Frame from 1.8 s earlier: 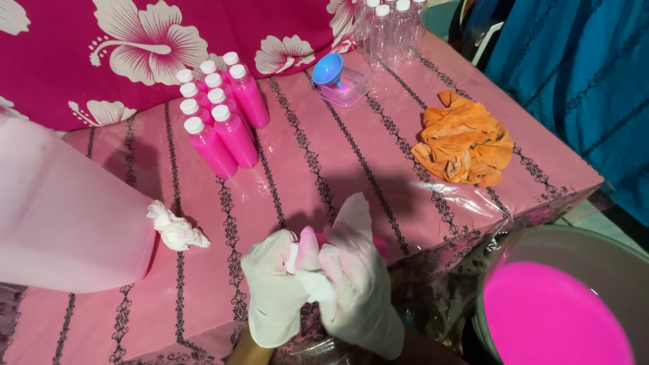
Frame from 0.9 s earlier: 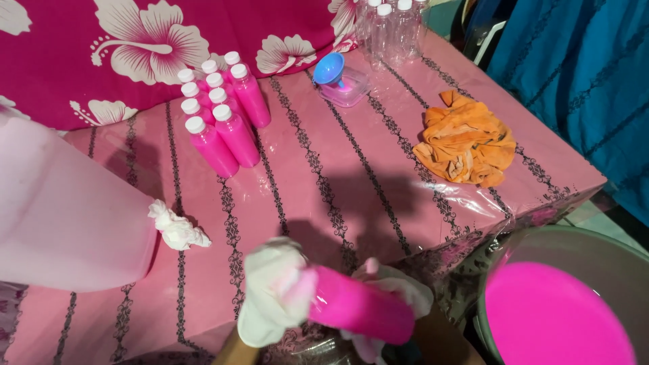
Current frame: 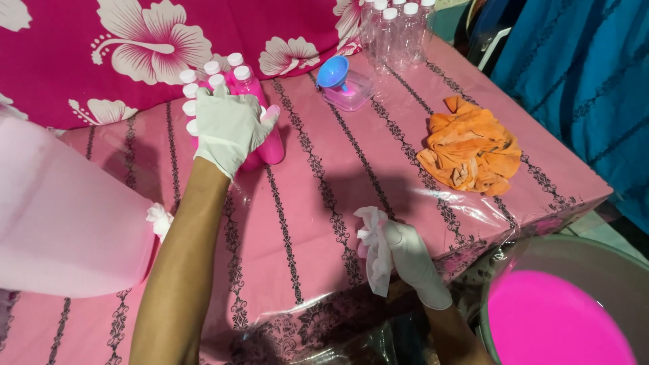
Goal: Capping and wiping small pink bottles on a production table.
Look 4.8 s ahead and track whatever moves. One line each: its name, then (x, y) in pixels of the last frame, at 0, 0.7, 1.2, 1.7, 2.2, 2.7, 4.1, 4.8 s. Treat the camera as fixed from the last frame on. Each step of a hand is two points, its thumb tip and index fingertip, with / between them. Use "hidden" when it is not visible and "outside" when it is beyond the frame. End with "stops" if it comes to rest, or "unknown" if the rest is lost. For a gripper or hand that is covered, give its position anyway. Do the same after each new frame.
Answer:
small pink bottle with white cap: (264, 137) (259, 115) stops
small pink bottle with white cap: (250, 91) hidden hidden hidden (257, 80) (295, 64) (289, 215) (289, 219)
crumpled white wiping tissue: (374, 246) (374, 247) (375, 246) (377, 244) (379, 241) (389, 237) (318, 212) (288, 185)
left hand: (272, 107)/(248, 119) (272, 88)/(244, 83) (255, 85)/(243, 75) (249, 76)/(234, 77) (254, 76)/(242, 78) (280, 35)/(263, 38) (301, 188)/(304, 175) (279, 204)/(277, 178)
right hand: (375, 213)/(368, 251) (383, 222)/(379, 257) (381, 221)/(380, 271) (388, 215)/(371, 269) (389, 211)/(376, 269) (377, 189)/(395, 222) (320, 222)/(324, 221) (294, 187)/(290, 191)

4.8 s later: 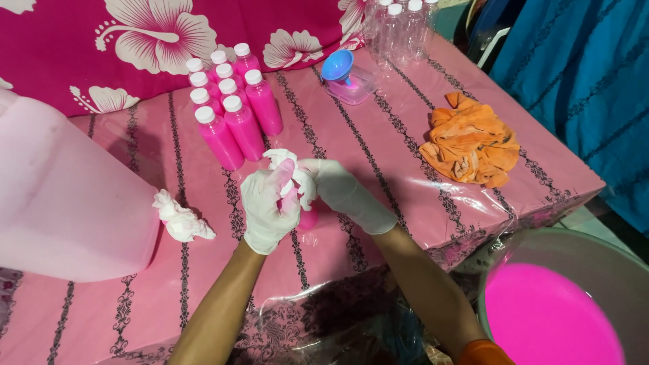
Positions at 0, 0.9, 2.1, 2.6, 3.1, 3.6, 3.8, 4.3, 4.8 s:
crumpled white wiping tissue: (295, 175) (287, 169) (319, 159) (324, 172) (315, 180) (286, 223) (275, 239) (299, 216) (302, 219)
left hand: (292, 190)/(291, 164) (332, 211)/(267, 152) (270, 173)/(269, 146) (289, 184)/(296, 170) (301, 185)/(289, 186) (303, 182)/(282, 185) (303, 180)/(282, 184) (303, 179)/(284, 182) (300, 179)/(300, 170)
right hand: (301, 178)/(297, 181) (279, 192)/(289, 164) (317, 164)/(323, 156) (328, 183)/(328, 177) (306, 195)/(318, 200) (288, 216)/(293, 228) (272, 232)/(278, 237) (304, 206)/(320, 218) (295, 210)/(305, 172)

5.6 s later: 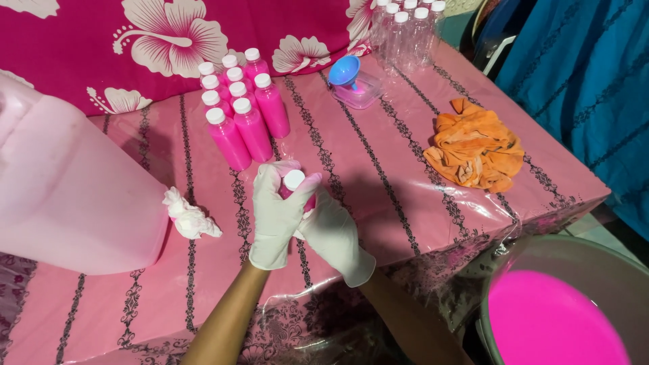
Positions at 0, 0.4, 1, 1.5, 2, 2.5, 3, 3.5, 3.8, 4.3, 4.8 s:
small pink bottle with white cap: (301, 199) (302, 199) (299, 200) (299, 203) (298, 202) (300, 205) (301, 214) (315, 226) (325, 241) (319, 227) (314, 227)
crumpled white wiping tissue: (303, 225) (298, 225) (297, 227) (296, 229) (296, 229) (317, 222) (318, 223) (324, 231) (322, 179) (332, 188) (354, 243)
left hand: (318, 180)/(299, 173) (307, 186)/(310, 176) (302, 195)/(293, 161) (309, 198)/(297, 170) (307, 193)/(306, 182) (309, 190)/(306, 177) (298, 192)/(307, 180) (323, 210)/(310, 171) (327, 218)/(311, 176) (319, 200)/(309, 167) (301, 197)/(299, 177)
right hand: (289, 200)/(307, 198) (278, 217)/(295, 185) (284, 219)/(292, 186) (279, 218)/(294, 189) (278, 220)/(287, 194) (323, 208)/(334, 198) (303, 197)/(316, 217) (321, 191)/(320, 176) (321, 180)/(325, 165) (325, 189)/(329, 173) (345, 209)/(339, 196)

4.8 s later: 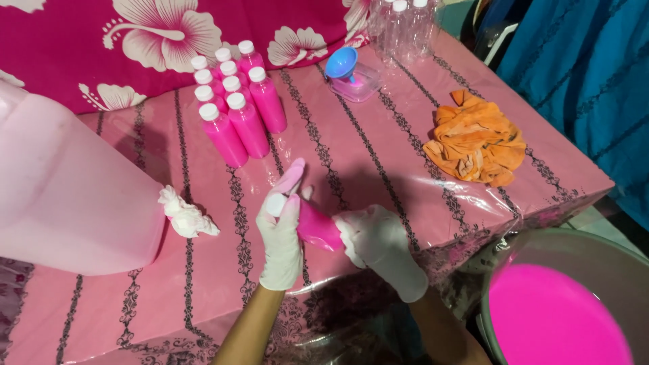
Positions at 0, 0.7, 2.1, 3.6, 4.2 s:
small pink bottle with white cap: (310, 223) (283, 220) (286, 204) (277, 128) (272, 121)
crumpled white wiping tissue: (351, 238) (322, 252) (375, 262) (359, 217) (361, 216)
left hand: (297, 193)/(295, 172) (234, 197)/(244, 178) (252, 168)/(274, 164) (286, 99)/(273, 94) (274, 75)/(255, 67)
right hand: (342, 204)/(336, 190) (320, 258)/(319, 263) (380, 260)/(370, 268) (360, 207)/(353, 210) (355, 194)/(355, 206)

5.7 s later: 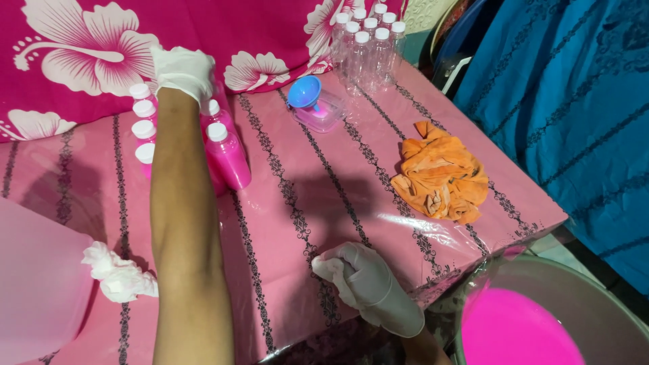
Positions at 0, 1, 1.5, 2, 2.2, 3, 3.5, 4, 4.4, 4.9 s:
small pink bottle with white cap: (214, 89) (248, 285) (245, 288) (261, 356) (255, 345) (261, 320) (196, 107) (210, 66) (217, 97) (219, 108)
crumpled white wiping tissue: (331, 270) (295, 237) (281, 307) (298, 289) (240, 334) (300, 319) (308, 281) stops
left hand: (215, 86)/(204, 79) (259, 257)/(246, 243) (252, 266)/(251, 253) (260, 327)/(268, 301) (204, 319)/(204, 283) (219, 327)/(225, 287) (162, 72)/(155, 43) (194, 31)/(192, 42) (213, 78)/(214, 72) (209, 104)/(214, 98)
right hand: (329, 259)/(323, 271) (308, 241)/(320, 213) (279, 268)/(271, 250) (230, 277)/(214, 283) (228, 283)/(209, 274) (300, 292)/(293, 277) (312, 285)/(302, 266) (311, 279)/(306, 269) stops

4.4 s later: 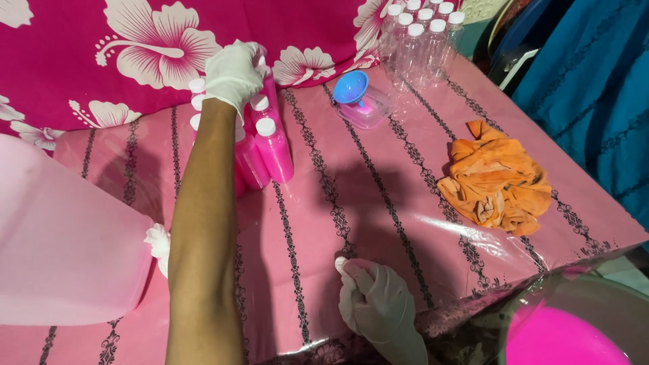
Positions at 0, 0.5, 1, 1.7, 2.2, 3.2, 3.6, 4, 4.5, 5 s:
small pink bottle with white cap: hidden hidden hidden (225, 85) (221, 56) (284, 276) (282, 277) (275, 271) (272, 274) (269, 268)
crumpled white wiping tissue: (345, 271) (345, 273) (346, 272) (347, 269) (350, 273) (299, 266) (307, 282) (275, 301) (298, 295) (269, 258)
left hand: (263, 71)/(265, 64) (257, 96)/(262, 90) (224, 58)/(231, 45) (185, 59)/(199, 50) (204, 29)/(203, 35) (278, 273)/(280, 255) (282, 273)/(273, 253) (279, 254)/(251, 251) (275, 267)/(263, 223) (264, 255)/(260, 246)
right hand: (347, 275)/(344, 262) (349, 278)/(344, 264) (349, 278)/(346, 265) (351, 276)/(345, 259) (354, 276)/(346, 263) (308, 257)/(300, 246) (307, 270)/(318, 266) (296, 281)/(298, 261) (308, 266)/(313, 262) (270, 248)/(284, 241)

